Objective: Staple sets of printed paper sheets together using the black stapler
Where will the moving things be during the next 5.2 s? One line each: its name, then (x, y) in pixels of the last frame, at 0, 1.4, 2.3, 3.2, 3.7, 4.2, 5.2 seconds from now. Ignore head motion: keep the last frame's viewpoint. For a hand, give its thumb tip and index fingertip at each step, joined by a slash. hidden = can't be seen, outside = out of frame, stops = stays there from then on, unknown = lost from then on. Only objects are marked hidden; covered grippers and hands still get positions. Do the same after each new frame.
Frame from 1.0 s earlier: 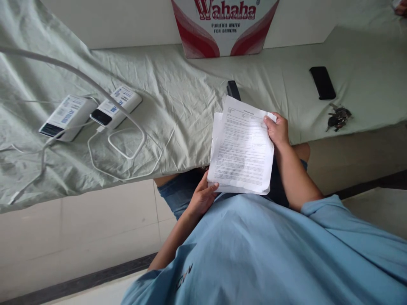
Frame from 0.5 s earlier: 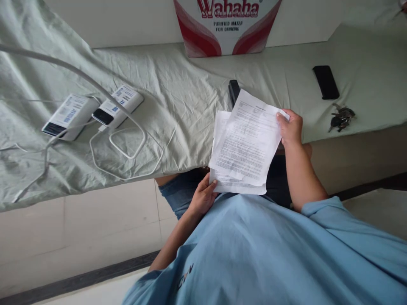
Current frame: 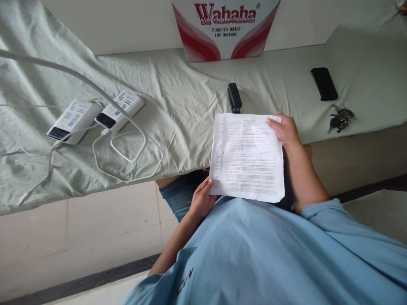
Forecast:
stack of printed paper sheets: (247, 157) (246, 159) (242, 156) (240, 159) (240, 161) stops
left hand: (214, 179)/(217, 175) (220, 170)/(224, 178) (215, 169)/(217, 177) (218, 171)/(223, 177) (219, 172)/(224, 174) (219, 172)/(225, 182) (221, 171)/(226, 181)
right hand: (265, 120)/(266, 121) (258, 122)/(260, 124) (249, 117)/(252, 120) (236, 123)/(232, 123) (229, 125)/(226, 125) (231, 125)/(229, 129) (237, 123)/(235, 124)

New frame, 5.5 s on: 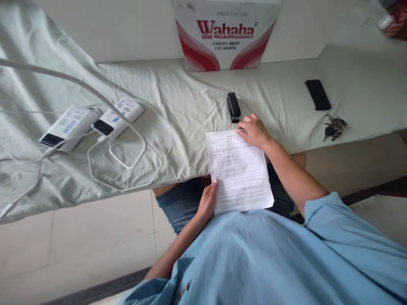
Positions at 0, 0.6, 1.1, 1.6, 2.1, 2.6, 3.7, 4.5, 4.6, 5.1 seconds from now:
stack of printed paper sheets: (239, 170) (245, 165) (248, 158) (247, 155) (242, 162) (238, 170) (244, 172) (257, 166) (252, 170) (240, 169)
left hand: (220, 179)/(225, 189) (224, 170)/(230, 180) (230, 159)/(234, 170) (229, 159)/(233, 170) (224, 169)/(229, 179) (220, 179)/(222, 189) (223, 184)/(222, 184) (213, 177)/(218, 174) stops
right hand: (236, 130)/(237, 132) (242, 124)/(242, 125) (244, 118)/(244, 120) (247, 120)/(231, 113) (264, 119)/(264, 112) (266, 163)/(261, 168) (271, 167)/(274, 168) (291, 164)/(287, 160) (284, 167)/(280, 164) (260, 167)/(256, 165)

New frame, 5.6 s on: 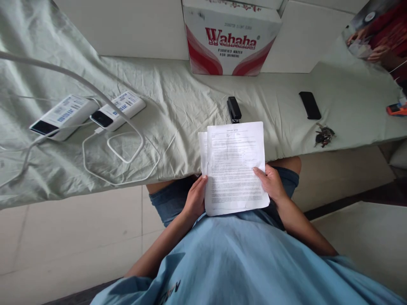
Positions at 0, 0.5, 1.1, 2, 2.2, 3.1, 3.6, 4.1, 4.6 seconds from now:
right hand: (253, 168)/(249, 167) (253, 168)/(249, 167) (253, 168)/(250, 167) (267, 164)/(268, 170) (256, 165)/(258, 173) (256, 166)/(256, 159) (227, 136)/(219, 128) (226, 134)/(222, 134) (221, 135)/(217, 135)

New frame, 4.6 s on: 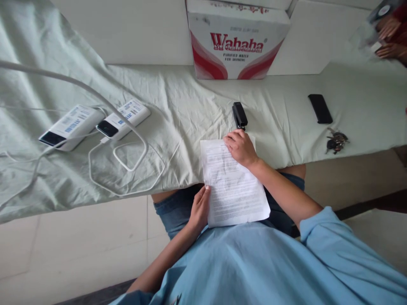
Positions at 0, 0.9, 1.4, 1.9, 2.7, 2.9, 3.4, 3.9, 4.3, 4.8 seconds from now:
stack of printed paper sheets: (233, 182) (232, 183) (231, 181) (230, 180) (231, 184) (233, 183) (238, 182) (242, 177) (245, 161) (245, 164)
left hand: (212, 185)/(217, 186) (211, 186)/(216, 187) (212, 186)/(215, 188) (210, 185)/(215, 186) (214, 186)/(217, 186) (215, 188)/(218, 186) (223, 179)/(226, 183) (220, 145)/(223, 154) (227, 139)/(228, 152) (231, 143)/(229, 151)
right hand: (226, 142)/(222, 141) (228, 143)/(221, 139) (252, 144)/(252, 146) (249, 141)/(249, 144) (247, 141)/(247, 144) (249, 141)/(250, 149) (256, 142)/(254, 150) (267, 141)/(259, 147) (268, 135)/(268, 140) (269, 137)/(268, 143)

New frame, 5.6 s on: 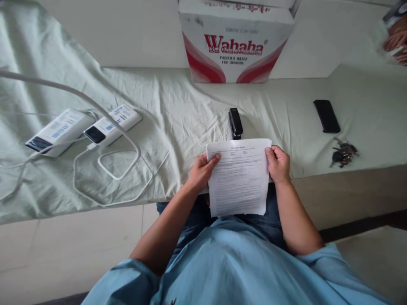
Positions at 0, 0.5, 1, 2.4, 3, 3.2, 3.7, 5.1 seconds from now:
stack of printed paper sheets: (238, 177) (239, 177) (245, 175) (241, 178) (234, 157) (236, 151) (238, 145) (238, 149)
right hand: (266, 148)/(267, 157) (267, 147)/(268, 157) (264, 140)/(266, 149) (266, 138)/(266, 123) (259, 145)/(261, 147) (259, 136)/(259, 137) (268, 133)/(269, 135) (264, 134)/(264, 139)

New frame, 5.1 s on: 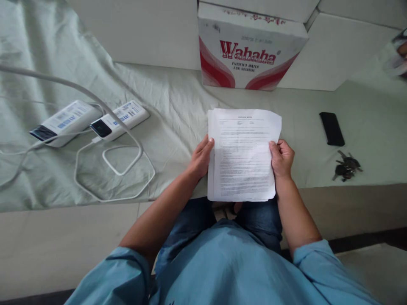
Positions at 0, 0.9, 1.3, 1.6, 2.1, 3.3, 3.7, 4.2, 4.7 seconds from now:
stack of printed paper sheets: (243, 155) (239, 156) (239, 157) (239, 156) (237, 157) (237, 176) (240, 177) (240, 180) (242, 181)
left hand: (214, 137)/(218, 138) (211, 136)/(215, 136) (209, 135)/(216, 137) (214, 138)/(219, 136) (214, 138)/(220, 136) (216, 138)/(222, 148) (219, 141)/(223, 148) (222, 143)/(224, 142) (222, 144)/(217, 137)
right hand: (270, 142)/(269, 147) (272, 140)/(271, 143) (270, 140)/(270, 143) (269, 139)/(269, 143) (267, 140)/(270, 139) (266, 142)/(265, 150) (268, 143)/(267, 152) (265, 145)/(267, 155) (265, 145)/(264, 150)

